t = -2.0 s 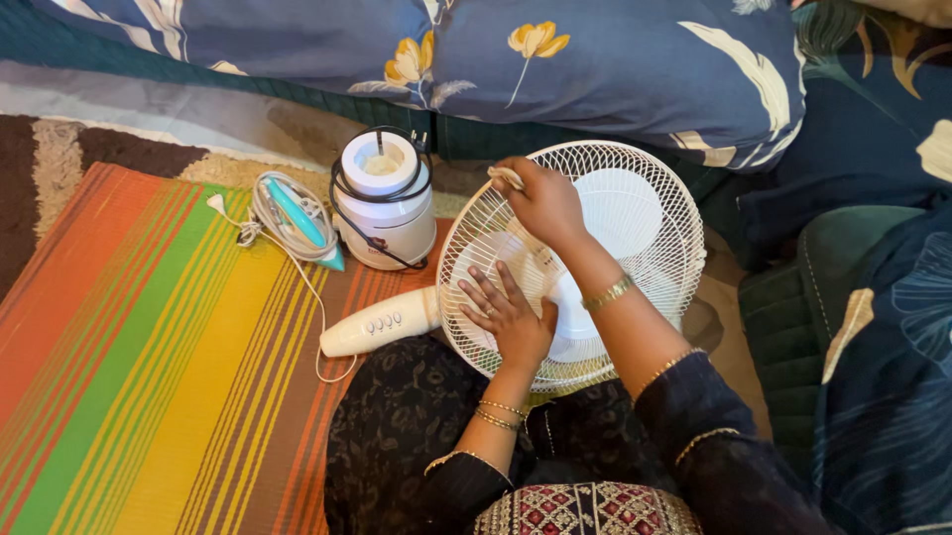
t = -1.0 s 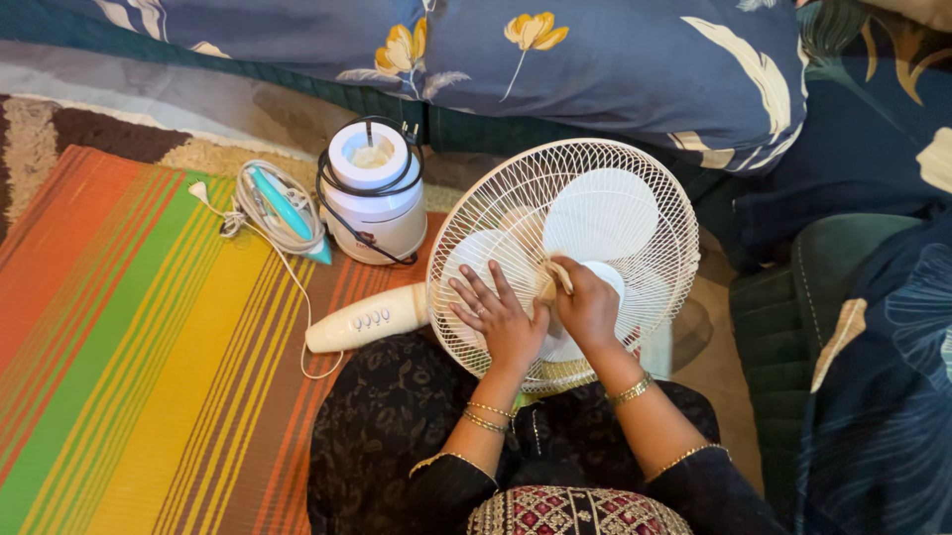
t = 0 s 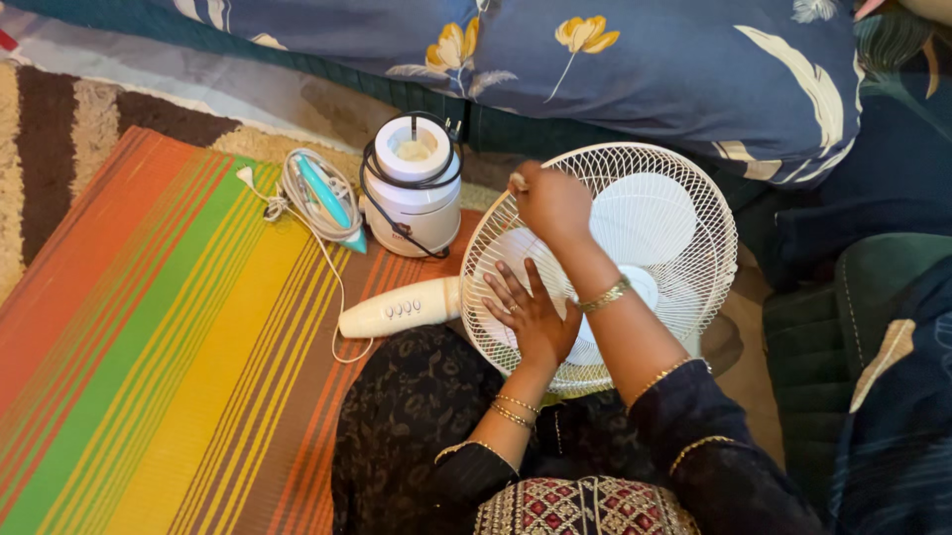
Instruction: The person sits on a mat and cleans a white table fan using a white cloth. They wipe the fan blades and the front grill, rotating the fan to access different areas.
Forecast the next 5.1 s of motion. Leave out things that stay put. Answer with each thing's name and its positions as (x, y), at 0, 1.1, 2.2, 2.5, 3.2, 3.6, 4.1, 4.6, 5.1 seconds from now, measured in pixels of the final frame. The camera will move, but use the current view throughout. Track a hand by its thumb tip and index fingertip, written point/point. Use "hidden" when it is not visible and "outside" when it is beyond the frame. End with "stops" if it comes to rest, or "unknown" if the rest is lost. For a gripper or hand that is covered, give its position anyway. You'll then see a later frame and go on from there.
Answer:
small white cloth: (518, 181) (560, 241) (617, 297) (555, 272) (472, 251) (480, 202) (493, 210) (497, 197) (519, 224)
left hand: (572, 300)/(522, 260) (573, 293)/(520, 257) (613, 318)/(598, 272) (556, 280)/(543, 268) (486, 244)/(467, 236) (492, 197)/(472, 174) (500, 212)/(494, 187) (497, 201)/(497, 178) (515, 240)/(521, 213)
right hand: (512, 180)/(520, 179) (557, 243)/(557, 225) (628, 294)/(615, 283) (576, 264)/(571, 258) (550, 160)/(565, 168) (547, 159)/(562, 165) stops

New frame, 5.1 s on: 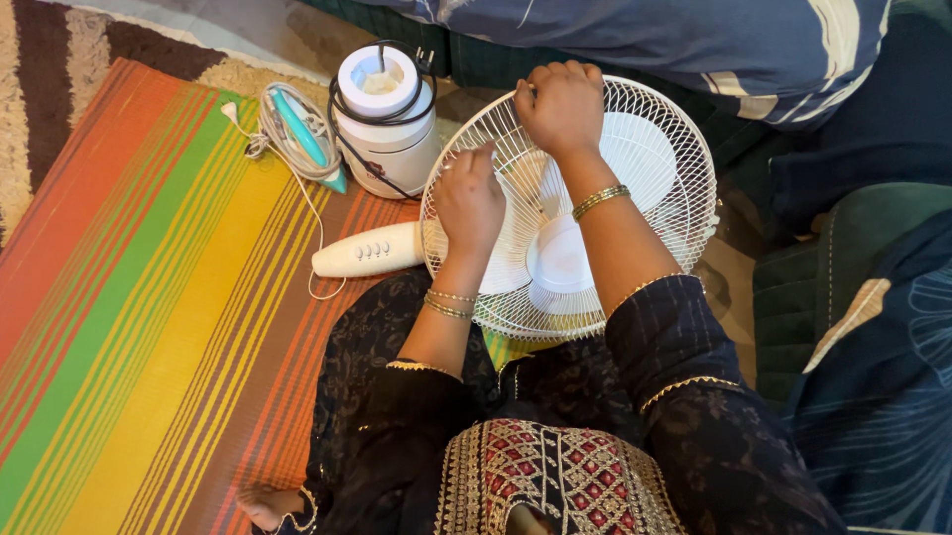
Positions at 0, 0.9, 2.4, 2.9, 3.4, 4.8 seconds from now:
small white cloth: (488, 156) (499, 170) (449, 140) (452, 139) (499, 184) (541, 227)
left hand: (484, 173)/(490, 144) (502, 188)/(509, 161) (453, 141)/(452, 121) (457, 136)/(452, 119) (501, 181)/(501, 160) (541, 235)/(548, 221)

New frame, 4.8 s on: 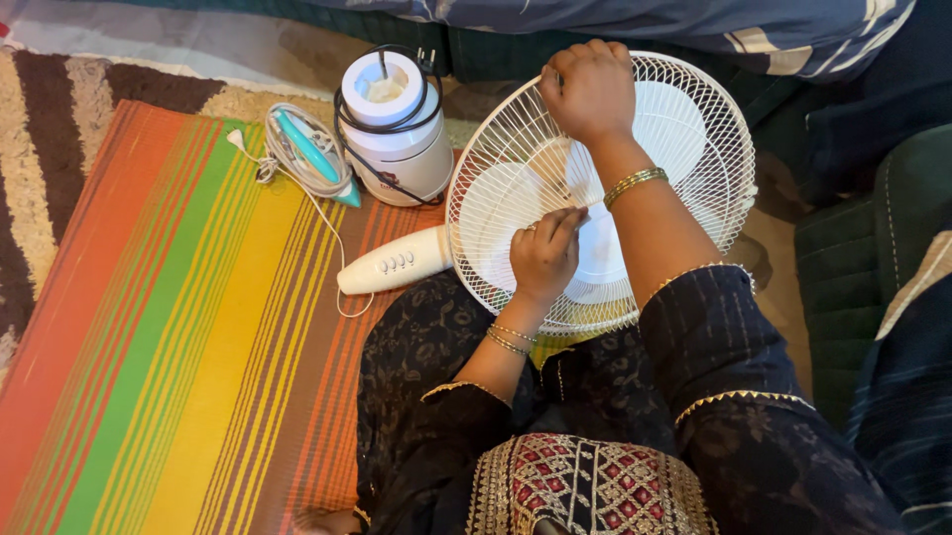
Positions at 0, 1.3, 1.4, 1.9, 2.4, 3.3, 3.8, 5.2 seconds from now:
small white cloth: (571, 218) (461, 158) (467, 160) (514, 182) (530, 194) (580, 224) (502, 192) (572, 222)
left hand: (572, 227)/(579, 212) (468, 153)/(458, 145) (474, 157)/(465, 146) (519, 188)/(509, 171) (527, 203)/(528, 186) (576, 237)/(584, 220) (498, 201)/(497, 185) (568, 233)/(578, 219)

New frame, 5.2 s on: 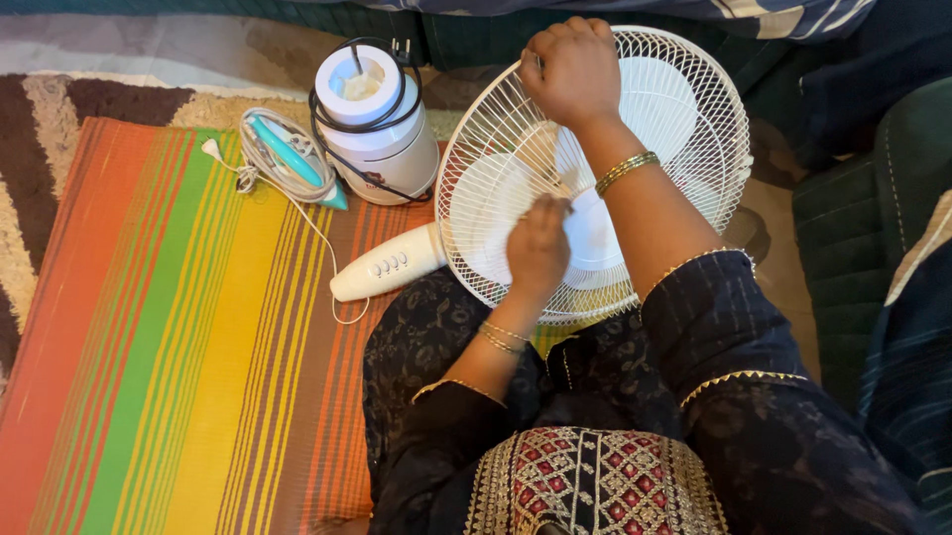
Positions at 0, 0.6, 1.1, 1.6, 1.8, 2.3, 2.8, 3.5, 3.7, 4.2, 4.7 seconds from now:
white table fan: (583, 178) (585, 183) (582, 175) (569, 180) (554, 178) (553, 184) (552, 176) (556, 175) (555, 179) (552, 167) (550, 164)
small white cloth: (559, 208) (496, 192) (429, 157) (476, 202) (538, 218) (484, 207) (437, 186) (400, 179) (415, 187) (524, 207) (547, 216)
left hand: (556, 219)/(566, 204) (495, 200)/(496, 182) (438, 150)/(427, 141) (479, 205)/(478, 190) (532, 225)/(539, 208) (484, 215)/(485, 200) (451, 179)/(435, 177) (410, 169)/(404, 172) (427, 177)/(421, 175) (521, 219)/(524, 197) (552, 233)/(554, 214)
right hand: (530, 56)/(536, 57) (531, 60)/(538, 62) (535, 49)/(540, 50) (536, 88)/(528, 54) (525, 117)/(522, 69) (530, 151)/(534, 102) (546, 184)/(544, 142) (554, 230)/(560, 191) (557, 232)/(564, 192) (561, 265)/(570, 229) (563, 267)/(571, 230)

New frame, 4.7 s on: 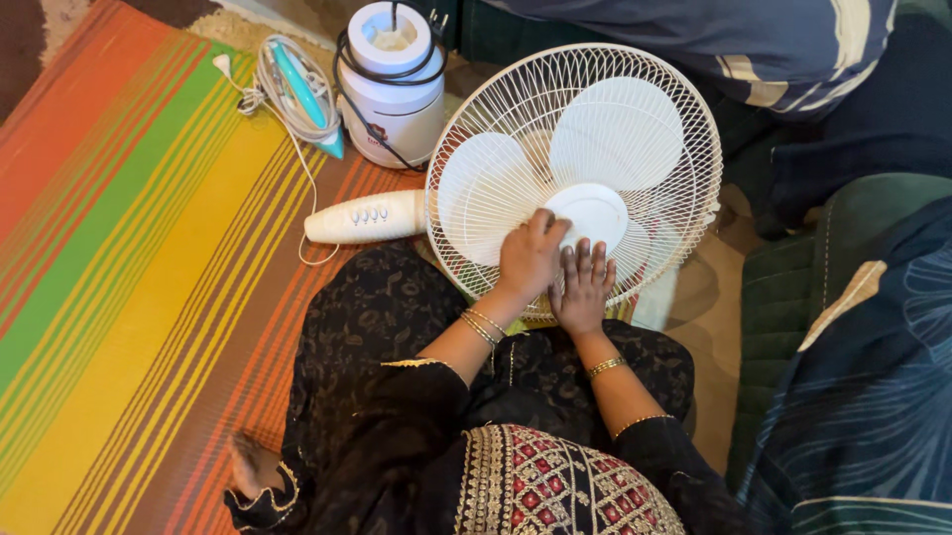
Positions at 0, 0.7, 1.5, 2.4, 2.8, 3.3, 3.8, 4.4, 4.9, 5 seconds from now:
small white cloth: (559, 226) (485, 184) (458, 167) (456, 176) (513, 204) (555, 232) (535, 227) (515, 227) (456, 205) (440, 200)
left hand: (559, 242)/(567, 225) (482, 192)/(487, 174) (461, 171)/(458, 152) (466, 176)/(456, 164) (515, 210)/(514, 194) (553, 245)/(559, 229) (534, 235)/(539, 216) (519, 229)/(517, 212) (468, 197)/(455, 197) (453, 190)/(440, 192)

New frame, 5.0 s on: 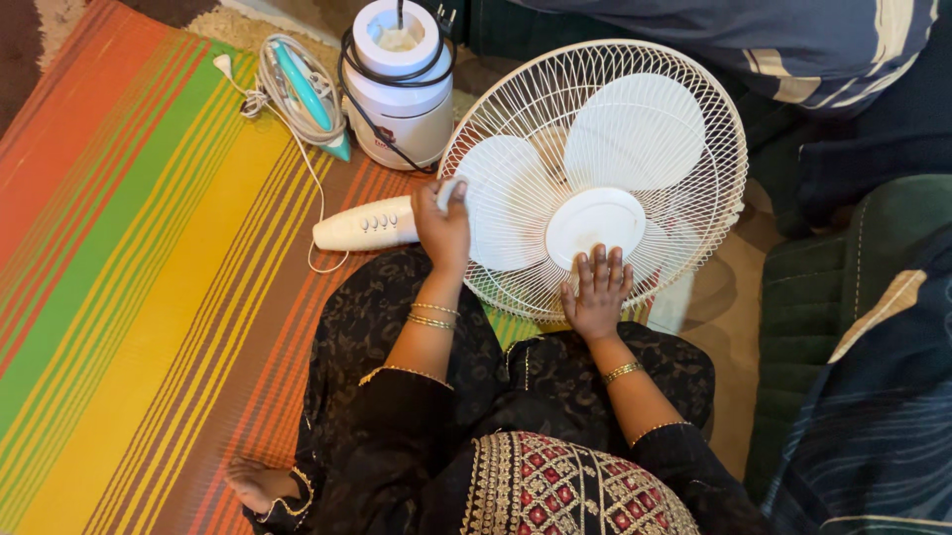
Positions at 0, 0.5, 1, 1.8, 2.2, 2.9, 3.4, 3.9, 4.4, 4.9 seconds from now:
small white cloth: (448, 193) (429, 174) (450, 179) (527, 220) (548, 229) (473, 219) (515, 247) (608, 257) (666, 246) (582, 272)
left hand: (462, 183)/(447, 184) (442, 167)/(441, 167) (463, 172)/(455, 172) (534, 226)/(534, 205) (554, 236)/(553, 216) (487, 217)/(483, 207) (530, 245)/(520, 235) (632, 258)/(613, 241) (684, 228)/(673, 230) (556, 239)/(597, 241)
right hand: (565, 281)/(582, 251) (568, 278)/(587, 248) (568, 281)/(588, 251) (565, 278)/(584, 249) (564, 278)/(581, 248) (580, 308)/(617, 276) (572, 325)/(610, 293) (601, 323)/(601, 299) (599, 485)/(585, 458) (584, 305)/(609, 265)

